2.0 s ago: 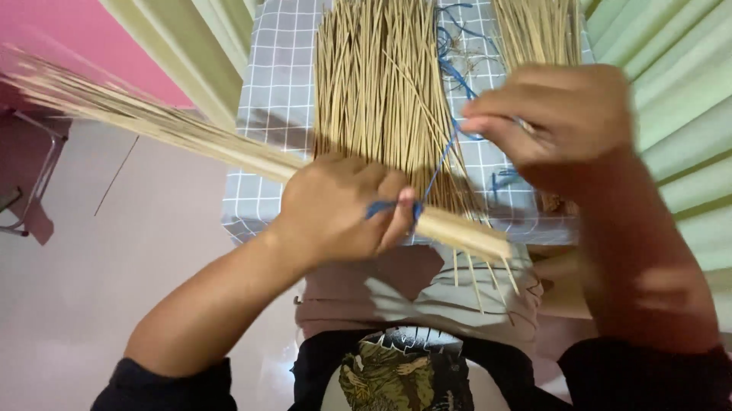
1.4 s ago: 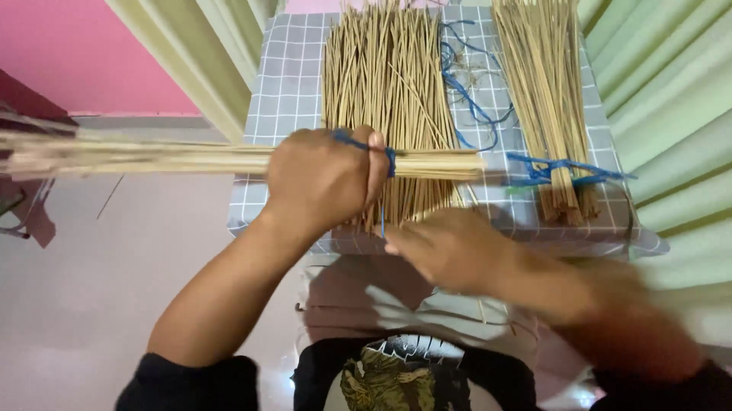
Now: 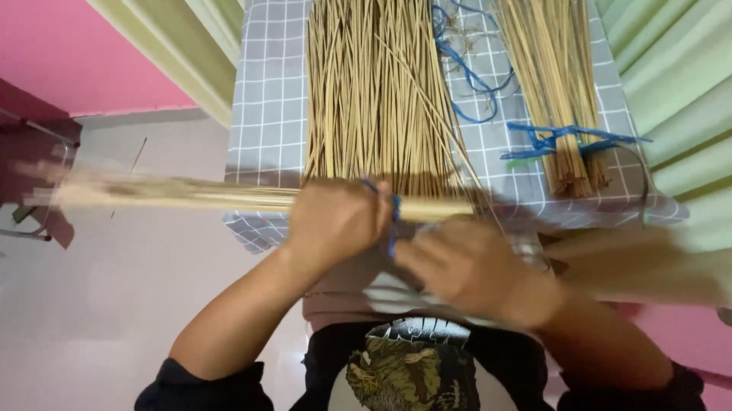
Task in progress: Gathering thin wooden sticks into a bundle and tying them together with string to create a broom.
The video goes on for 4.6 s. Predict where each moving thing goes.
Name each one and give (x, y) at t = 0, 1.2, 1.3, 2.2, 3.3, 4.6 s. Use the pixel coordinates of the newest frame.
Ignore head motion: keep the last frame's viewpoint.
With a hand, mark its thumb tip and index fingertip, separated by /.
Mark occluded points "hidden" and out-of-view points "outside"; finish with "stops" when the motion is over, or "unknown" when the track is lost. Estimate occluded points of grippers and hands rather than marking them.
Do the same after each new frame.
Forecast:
bundle of thin wooden sticks bound with blue string: (257, 198) (399, 99) (395, 108) (406, 122) (407, 129) (423, 119)
blue plastic string: (395, 209) (448, 196) (440, 194) (433, 200) (423, 227) (437, 198)
left hand: (380, 193)/(361, 211) (440, 210)/(441, 203) (431, 205)/(432, 197) (419, 204)/(425, 197) (408, 218)/(410, 192) (408, 203)/(414, 201)
right hand: (418, 245)/(393, 247) (459, 196)/(450, 188) (446, 196)/(439, 183) (439, 184)/(461, 163) (429, 226)/(426, 218) (463, 204)/(466, 178)

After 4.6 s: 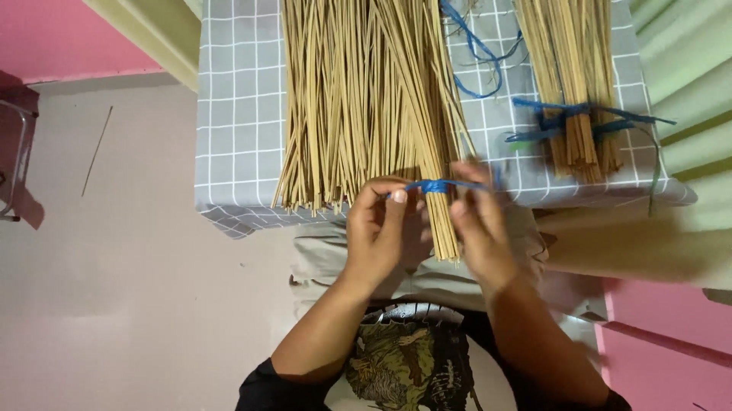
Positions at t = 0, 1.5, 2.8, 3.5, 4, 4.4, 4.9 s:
bundle of thin wooden sticks bound with blue string: (417, 97) (618, 7) (560, 40) (558, 24) (549, 19) stops
blue plastic string: (432, 186) (618, 94) (574, 119) (565, 104) (559, 105) stops
small handful of thin wooden sticks: hidden (464, 187) (464, 187) (464, 187) (448, 157) (447, 148) (457, 131)
left hand: (401, 193)/(408, 190) (379, 221)/(382, 215) (310, 117)/(272, 118) (317, 124)/(280, 130) (308, 132)/(274, 135) (307, 134)/(275, 134) (310, 138)/(277, 132)
right hand: (460, 193)/(463, 163) (620, 106)/(636, 78) (618, 176)/(647, 105) (541, 124)/(582, 78) (455, 267)/(478, 216) (443, 257)/(466, 206) (480, 246)/(488, 208)

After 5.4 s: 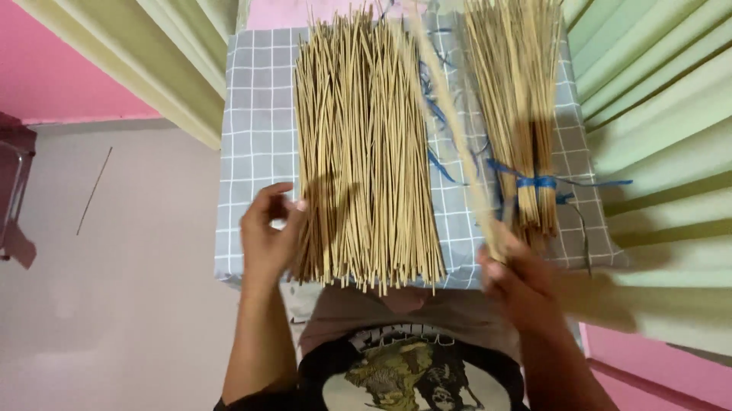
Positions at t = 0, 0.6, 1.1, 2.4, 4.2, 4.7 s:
small handful of thin wooden sticks: (457, 131) (243, 156) (291, 156) (474, 100) hidden hidden
left hand: (308, 204)/(296, 183) (179, 121)/(222, 162) (321, 155)/(341, 190) (255, 315)/(248, 314) (314, 261)/(315, 260) (315, 247)/(318, 243)
right hand: (495, 261)/(484, 246) (411, 269)/(396, 263) (423, 208)/(407, 204) (457, 160)/(460, 159) unknown

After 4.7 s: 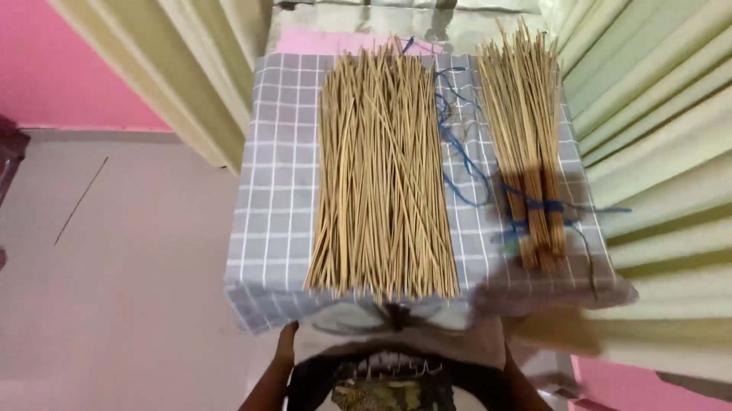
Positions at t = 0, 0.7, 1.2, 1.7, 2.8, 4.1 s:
loose bunch of thin wooden sticks: hidden (319, 263) (295, 268) (261, 260) (363, 284) (561, 316)
left hand: (296, 319)/(299, 312) (332, 300)/(316, 314) (298, 307)/(297, 310) (265, 313)/(265, 307) (404, 405)/(413, 387) (407, 410)/outside
right hand: (496, 389)/(499, 387) outside outside outside (408, 409)/outside (466, 383)/(445, 377)

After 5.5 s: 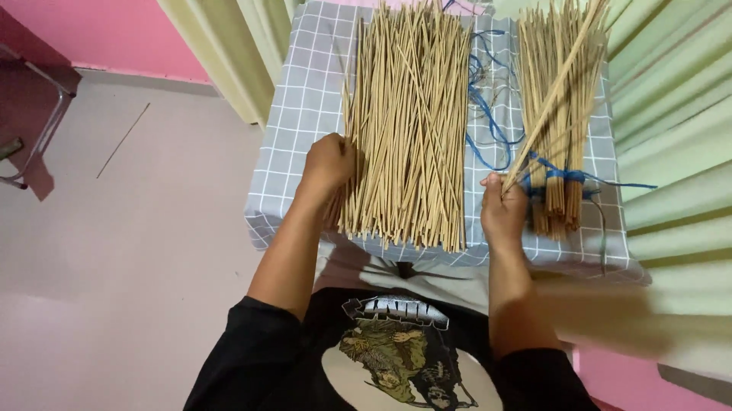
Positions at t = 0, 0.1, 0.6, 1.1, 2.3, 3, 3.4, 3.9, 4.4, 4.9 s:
loose bunch of thin wooden sticks: (551, 97) (547, 96) (539, 101) (535, 95) (481, 114) (486, 117) (489, 125) (467, 127) (381, 131) (281, 160)
left hand: (348, 148)/(344, 150) (343, 145)/(338, 145) (347, 152)/(340, 157) (314, 153)/(308, 148) (412, 162)/(427, 154) (422, 179)/(434, 168) (418, 182)/(431, 167) (426, 200)/(437, 172) (408, 179)/(402, 200) (341, 162)/(352, 200)
right hand: (494, 178)/(478, 185) (494, 176)/(478, 185) (492, 178)/(478, 188) (491, 177)/(477, 188) (424, 216)/(407, 218) (424, 219)/(417, 207) (423, 229)/(420, 208) (419, 236)/(404, 231) (396, 252)/(389, 254) (415, 248)/(414, 221)

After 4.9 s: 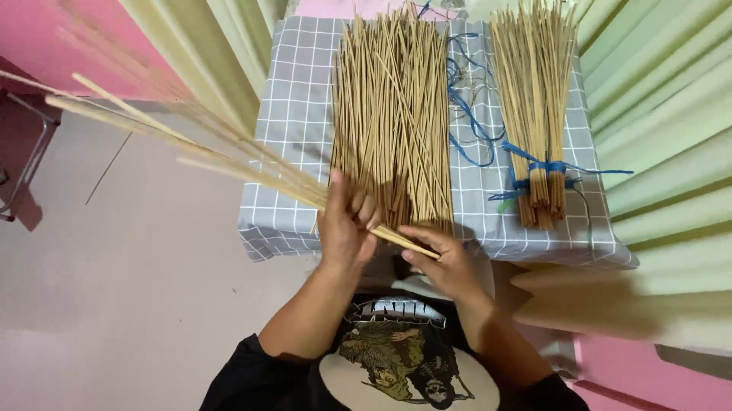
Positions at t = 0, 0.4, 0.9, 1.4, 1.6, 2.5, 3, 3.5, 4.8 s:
loose bunch of thin wooden sticks: (269, 174) (334, 196) (524, 109) (521, 104) (540, 96) (524, 90) (539, 114) (548, 126) (531, 89)
left hand: (327, 171)/(340, 208) (361, 185)/(364, 221) (392, 189)/(380, 166) (429, 148)/(399, 156) (420, 151)/(403, 157) (409, 207)/(422, 203) (410, 215)/(426, 212) (423, 240)/(427, 210) (370, 175)/(362, 167)
right hand: (406, 251)/(404, 224) (398, 265)/(392, 250) (488, 194)/(473, 193) (479, 175)/(474, 200) (481, 175)/(475, 203) (453, 185)/(442, 198) (459, 193)/(440, 187) (457, 207)/(435, 202) (483, 170)/(475, 159)

